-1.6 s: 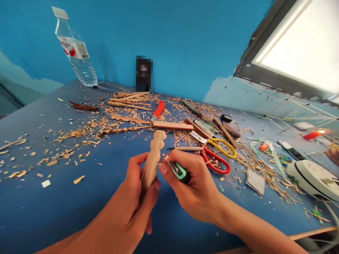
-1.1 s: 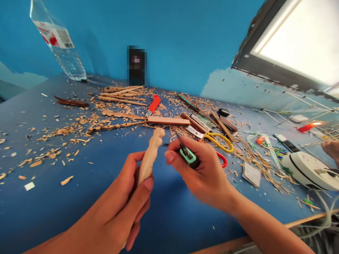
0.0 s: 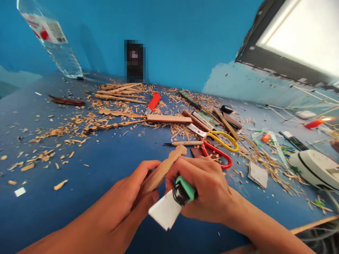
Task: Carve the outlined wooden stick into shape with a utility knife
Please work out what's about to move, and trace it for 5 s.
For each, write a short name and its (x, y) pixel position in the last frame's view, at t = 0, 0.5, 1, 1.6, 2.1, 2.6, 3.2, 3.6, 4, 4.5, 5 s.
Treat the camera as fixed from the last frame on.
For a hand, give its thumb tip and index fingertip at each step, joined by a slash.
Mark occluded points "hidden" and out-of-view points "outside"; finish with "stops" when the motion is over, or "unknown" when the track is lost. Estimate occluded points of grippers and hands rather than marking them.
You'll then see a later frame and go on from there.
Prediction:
wooden stick with black outline: (151, 183) (130, 185) (138, 168) (135, 172) (135, 170) stops
green and black utility knife: (186, 188) (202, 143) (202, 161) (167, 165) (166, 175) (169, 174) (171, 167) (179, 173) (173, 168) (174, 162) (174, 164)
left hand: (165, 185)/(163, 166) (140, 165)/(156, 165) (134, 167)/(147, 171) (134, 171)/(142, 174) (131, 173)/(135, 171) (130, 169)/(126, 167) (131, 169)/(128, 164) (131, 170)/(127, 165) (131, 171)/(127, 165) (131, 171)/(128, 165) (130, 167)/(127, 165)
right hand: (169, 187)/(175, 190) (186, 143)/(188, 145) (188, 145)/(188, 142) (152, 175)/(164, 175) (158, 180)/(158, 178) (158, 177)/(158, 178) (163, 172)/(156, 173) (166, 173)/(169, 178) (165, 175)/(167, 178) (179, 164)/(172, 171) (166, 164)/(166, 166)

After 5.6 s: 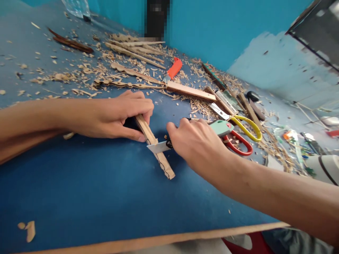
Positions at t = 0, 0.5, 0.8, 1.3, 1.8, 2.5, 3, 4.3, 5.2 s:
green and black utility knife: (188, 138) (195, 133) (185, 132) (176, 134) (173, 136) (172, 138) (188, 140) (198, 145) hidden
left hand: (144, 131)/(140, 128) (143, 134)/(140, 128) (143, 137)/(140, 130) (144, 138)/(139, 130) (142, 138)/(139, 130) (144, 138)/(135, 129) (145, 140)/(138, 131) (141, 134)/(139, 132) unknown
right hand: (180, 132)/(178, 138) (182, 142)/(185, 131) (174, 137)/(176, 143) (159, 138)/(175, 144) (158, 140)/(176, 145) (155, 142)/(175, 145) (177, 138)/(178, 144) (176, 145)/(176, 150) unknown

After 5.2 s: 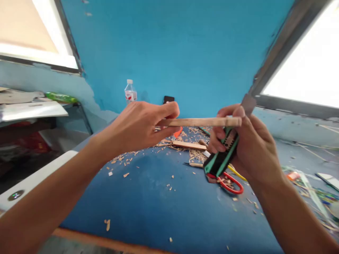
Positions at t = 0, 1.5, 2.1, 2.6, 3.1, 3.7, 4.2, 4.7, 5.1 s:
wooden stick with black outline: (193, 122) (209, 113) (190, 118) (201, 123) (191, 122) (183, 121) (187, 122) (184, 128) (194, 133)
green and black utility knife: (225, 148) (236, 136) (209, 119) (226, 127) (209, 126) (197, 120) (207, 124) (206, 116) (224, 119)
left hand: (177, 129)/(171, 126) (237, 145)/(221, 130) (208, 117)/(194, 125) (221, 121)/(207, 122) unknown
right hand: (236, 108)/(223, 120) (228, 126)/(243, 139) (215, 122)/(213, 122) (226, 131)/(232, 128) (208, 127)/(208, 124) (202, 121)/(200, 120) (208, 127)/(207, 123) (202, 117)/(202, 118) (210, 129)/(206, 128)

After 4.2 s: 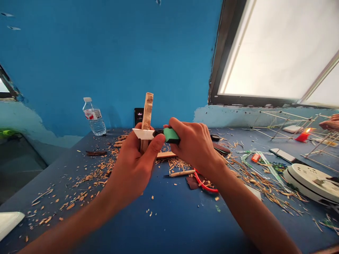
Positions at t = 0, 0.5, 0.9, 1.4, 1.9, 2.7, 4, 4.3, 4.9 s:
wooden stick with black outline: (145, 142) (148, 146) (160, 149) (158, 159) (160, 160) (153, 162) (146, 128) (141, 129) (137, 126)
green and black utility knife: (172, 135) (173, 126) (184, 129) (182, 131) (177, 136) (175, 136) (184, 143) (175, 147) (166, 141)
left hand: (165, 132)/(155, 140) (161, 128)/(156, 139) (170, 149)/(167, 154) (170, 145)/(170, 149) (166, 151)/(169, 154) (144, 134)/(144, 141) (174, 153)/(153, 128) (167, 141)/(153, 129) (157, 127)/(149, 138)
right hand: (173, 138)/(171, 135) (169, 128)/(169, 129) (172, 142)/(171, 141) (169, 140)/(178, 144) (165, 140)/(174, 146) (162, 144)/(170, 147) (179, 143)/(183, 142) (168, 148)/(176, 148) (171, 143)/(168, 141)

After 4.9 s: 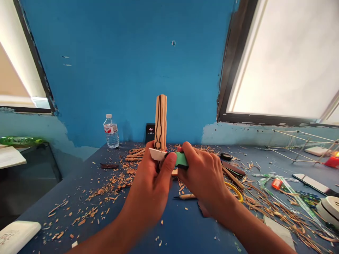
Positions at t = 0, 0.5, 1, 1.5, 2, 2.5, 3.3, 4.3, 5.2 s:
wooden stick with black outline: (159, 146) (160, 151) (162, 150) (169, 148) (163, 150) (163, 153) (169, 156) (161, 149) (162, 154)
green and black utility knife: (181, 160) (185, 161) (183, 159) (192, 159) (197, 163) (192, 166) (188, 174) (179, 159) (185, 168)
left hand: (177, 148)/(168, 157) (183, 154)/(169, 149) (184, 149)/(171, 155) (181, 152)/(175, 150) (194, 177)/(172, 147) (190, 170)/(175, 152) (183, 169)/(179, 157) (180, 148)/(172, 152) (186, 180)/(176, 160)
right hand: (186, 162)/(183, 160) (184, 165)/(185, 163) (186, 160)/(185, 158) (180, 167)/(184, 161) (179, 171)/(174, 171) (173, 174)/(169, 173) (172, 192)/(170, 192) (181, 155)/(178, 159) (173, 176)/(160, 170)

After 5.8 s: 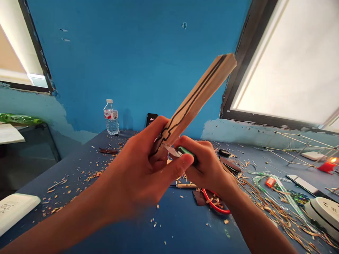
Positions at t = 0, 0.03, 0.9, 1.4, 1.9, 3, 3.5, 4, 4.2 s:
wooden stick with black outline: (167, 138) (167, 139) (169, 141) (165, 136) (164, 133) (163, 108) (156, 131) (173, 142) (169, 141)
green and black utility knife: (188, 155) (187, 156) (191, 165) (187, 155) (182, 151) (228, 136) (210, 145) (201, 157) (199, 156)
left hand: (188, 167)/(180, 148) (188, 166)/(179, 148) (182, 166)/(170, 154) (189, 163)/(174, 144) (190, 141)/(171, 149) unknown
right hand: (176, 163)/(171, 158) (175, 163)/(170, 159) (175, 178)/(173, 181) (180, 156)/(185, 159) (182, 145)/(182, 151) (214, 113)/(213, 123) (191, 144)/(202, 151) (192, 155)/(212, 162) (194, 155)/(208, 161)

